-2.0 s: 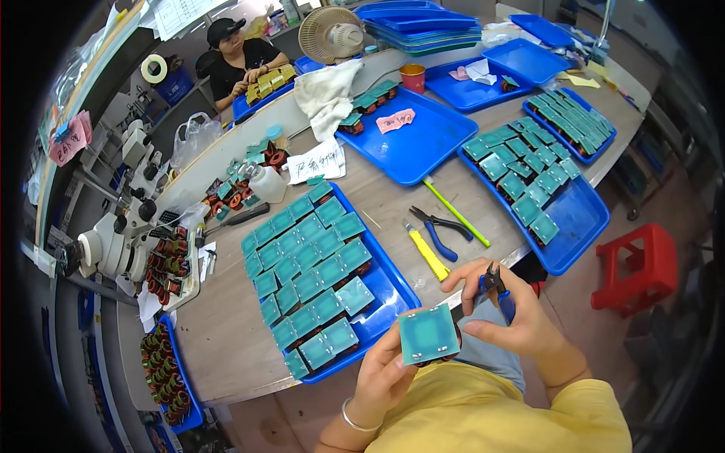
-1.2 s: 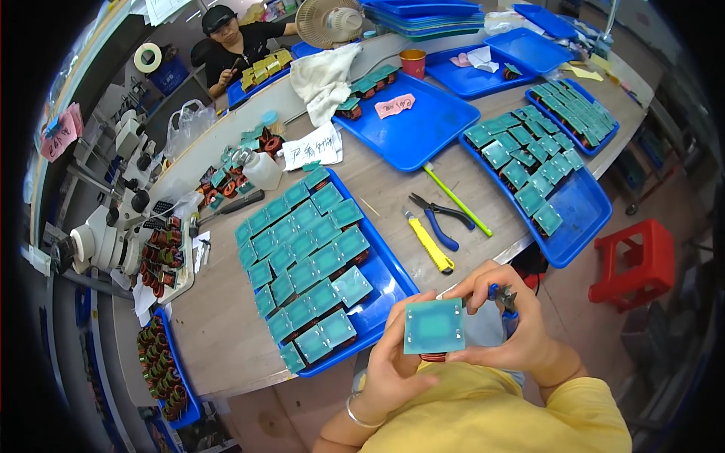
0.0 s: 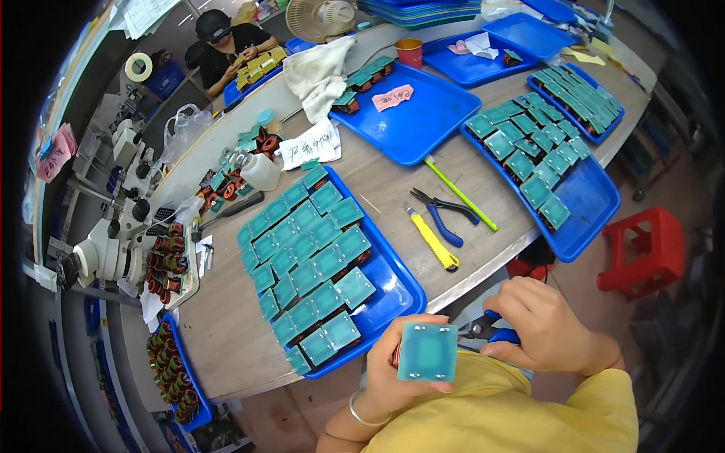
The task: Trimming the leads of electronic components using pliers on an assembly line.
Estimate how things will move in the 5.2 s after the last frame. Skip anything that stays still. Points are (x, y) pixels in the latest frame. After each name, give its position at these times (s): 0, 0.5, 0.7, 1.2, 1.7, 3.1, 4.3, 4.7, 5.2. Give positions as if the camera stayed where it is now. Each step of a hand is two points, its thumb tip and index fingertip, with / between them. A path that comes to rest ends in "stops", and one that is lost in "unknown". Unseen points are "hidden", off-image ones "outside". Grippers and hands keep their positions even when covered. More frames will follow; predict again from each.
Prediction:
blue-handled flush cutters: (485, 330) (489, 336) (489, 338) (494, 342) (494, 334) (494, 361) (501, 335) (493, 339) (481, 356)
copper coil with teal board: (427, 352) (442, 372) (445, 376) (455, 382) (464, 364) (448, 361) (449, 339) stops
left hand: (450, 396)/(431, 318) (475, 391)/(445, 332) (476, 393)/(448, 335) (480, 396)/(456, 338) (482, 383)/(460, 328) (476, 387)/(443, 323) (477, 373)/(449, 311) (461, 358)/(460, 318) (468, 376)/(441, 311)
right hand: (476, 357)/(492, 311) (485, 363)/(507, 316) (488, 367)/(509, 320) (488, 370)/(510, 321) (483, 361)/(504, 320) (488, 386)/(508, 343) (494, 360)/(500, 335) (489, 366)/(495, 335) (477, 379)/(501, 339)

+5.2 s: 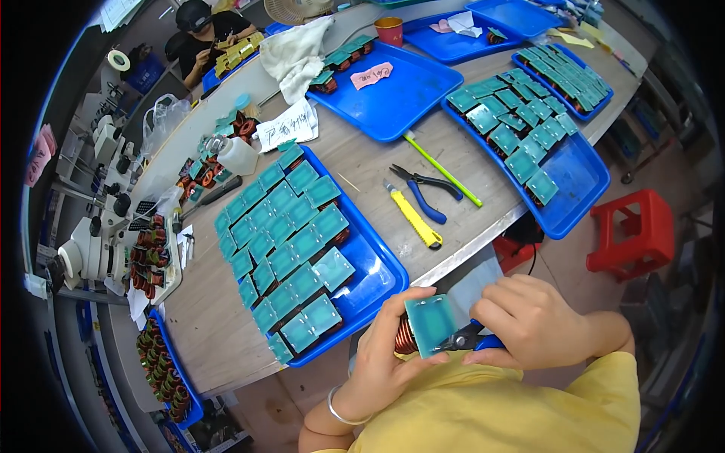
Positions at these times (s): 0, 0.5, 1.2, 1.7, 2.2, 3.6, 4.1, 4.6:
blue-handled flush cutters: (469, 339) (474, 345) (500, 312) (582, 202) (573, 167) (481, 273) (495, 282) (483, 298)
copper coil with teal board: (429, 325) (433, 333) (427, 322) (554, 194) (558, 165) (555, 172) stops
copper coil with teal board: (333, 270) (333, 270) (333, 270) (333, 270) (330, 267) (426, 339) (422, 335) (409, 326)
left hand: (456, 361)/(424, 291) (458, 364)/(430, 299) (432, 348)/(419, 276) (367, 298)/(343, 274) (350, 281)/(320, 257) (392, 343)/(428, 307) (384, 336)/(424, 303) (429, 357)/(402, 294)
right hand: (465, 364)/(490, 320) (466, 370)/(491, 327) (470, 363)/(481, 307) (546, 214)/(572, 199) (556, 174)/(562, 168) (456, 331)/(453, 288) (447, 356)/(462, 295) (425, 355)/(453, 297)

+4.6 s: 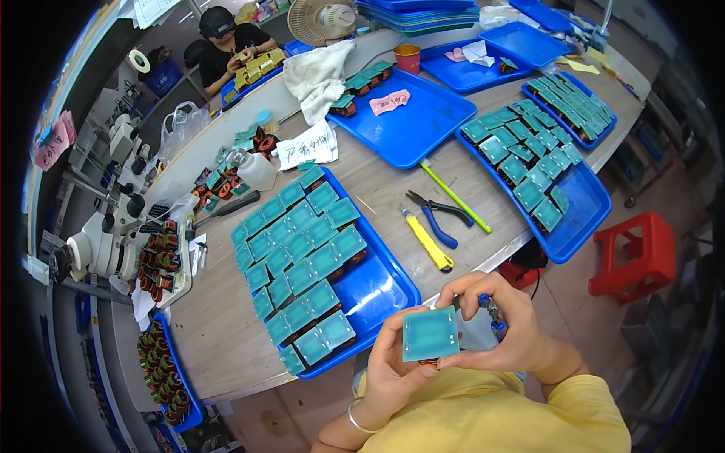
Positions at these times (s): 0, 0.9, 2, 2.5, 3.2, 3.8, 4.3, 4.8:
blue-handled flush cutters: (493, 314) (481, 341) (477, 347) (480, 348) (473, 344) (472, 343) (482, 359) (477, 363)
copper coil with teal board: (431, 335) (408, 334) (432, 380) (443, 383) (448, 372) (449, 371) (422, 352) (425, 359)
left hand: (441, 369)/(417, 311) (409, 368)/(414, 311) (468, 411)/(434, 345) (468, 397)/(448, 342) (470, 390)/(451, 335) (468, 387)/(453, 334) (459, 383)/(416, 319) (460, 387)/(421, 324)
right hand: (438, 366)/(466, 312) (436, 351)/(454, 331) (473, 374)/(496, 331) (475, 372)/(504, 332) (466, 371)/(492, 329) (463, 368)/(495, 329) (475, 384)/(499, 342) (470, 384)/(500, 347)

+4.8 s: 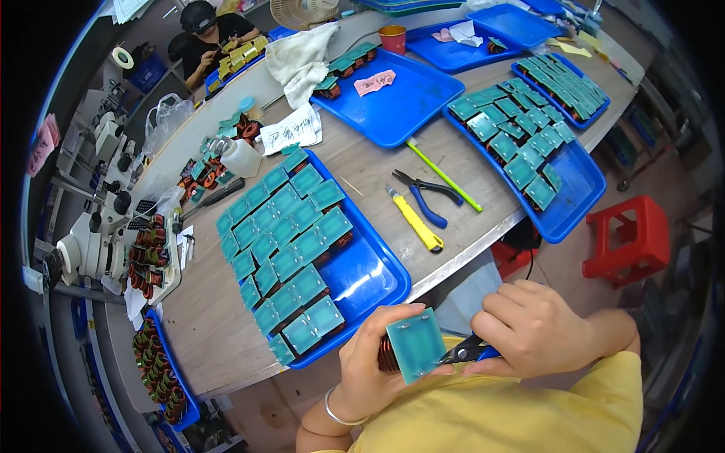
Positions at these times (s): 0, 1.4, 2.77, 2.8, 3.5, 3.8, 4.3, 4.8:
blue-handled flush cutters: (471, 349) (465, 352) (541, 255) (561, 233) (581, 168) (585, 178) (504, 267) (495, 284)
copper coil with teal board: (416, 345) (426, 337) (510, 261) (534, 237) (560, 164) stops
copper coil with teal board: (323, 315) (323, 315) hidden hidden (326, 321) (329, 329) (411, 326) (422, 334)
left hand: (455, 374)/(410, 308) (457, 371)/(424, 304) (383, 340)/(363, 289) (369, 336)/(338, 290) (341, 333)/(323, 304) (353, 352)/(330, 289) (390, 357)/(422, 297) (379, 334)/(429, 303)
right hand: (465, 371)/(496, 331) (459, 374)/(490, 333) (503, 290)/(519, 249) (521, 265)/(539, 228) (571, 164)/(572, 165) (578, 171)/(570, 171) (473, 308)/(471, 270) (452, 353)/(467, 295)

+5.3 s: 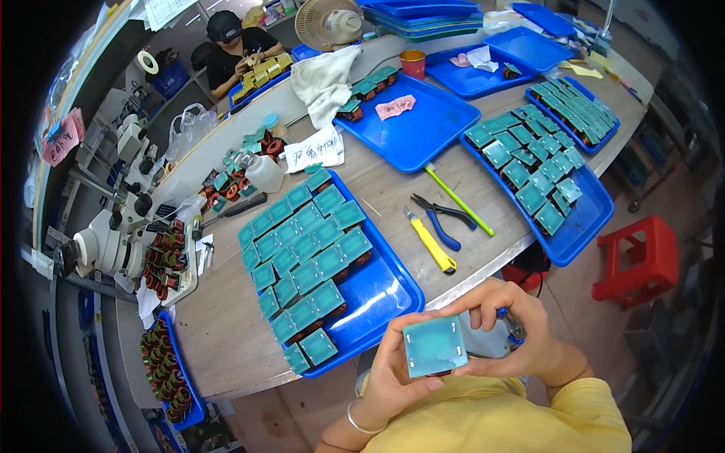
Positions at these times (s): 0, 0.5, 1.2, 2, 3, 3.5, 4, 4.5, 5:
blue-handled flush cutters: (511, 324) (508, 322) (493, 334) (472, 359) (481, 349) (476, 354) (474, 335) stops
copper coil with teal board: (435, 345) (436, 348) (422, 348) (418, 355) (421, 344) (432, 350) (434, 365) (440, 372) (443, 365)
left hand: (444, 384)/(427, 318) (442, 390)/(430, 329) (430, 376)/(424, 314) (458, 378)/(417, 322) (455, 379)/(412, 314) (457, 383)/(425, 318) (463, 392)/(432, 331) (468, 388)/(442, 336) (471, 404)/(438, 335)
right hand: (455, 370)/(482, 325) (451, 374)/(486, 326) (453, 374)/(468, 323) (467, 385)/(491, 345) (472, 373)/(498, 335) (469, 385)/(494, 342) (468, 355)/(492, 317) (469, 360)/(496, 324) (464, 360)/(488, 322)

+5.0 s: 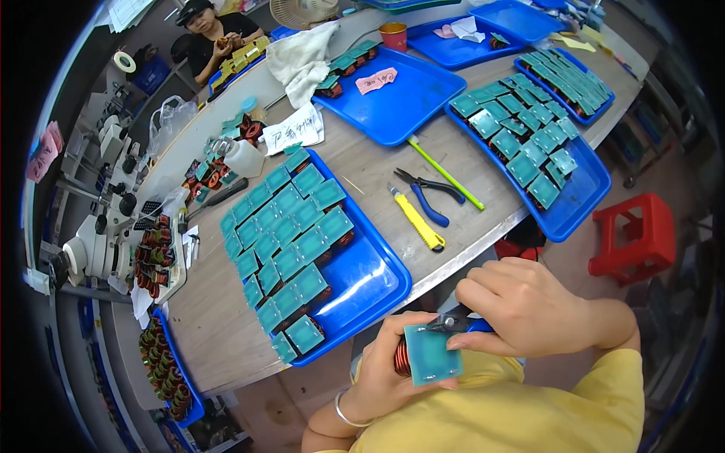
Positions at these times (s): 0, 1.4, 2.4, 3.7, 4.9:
blue-handled flush cutters: (459, 323) (482, 326) (623, 180) (568, 198) (515, 243)
copper coil with teal board: (432, 353) (418, 345) (609, 160) (588, 157) (588, 157)
copper coil with teal board: (309, 282) (309, 282) (309, 282) (318, 291) (431, 318)
left hand: (462, 394)/(425, 320) (448, 391)/(422, 304) (337, 315)/(310, 283) (331, 303)/(309, 278) (397, 338)/(425, 300)
right hand: (453, 348)/(479, 306) (467, 358)/(493, 308) (591, 176)/(612, 177) (563, 197)/(564, 173) (515, 258)/(494, 241)

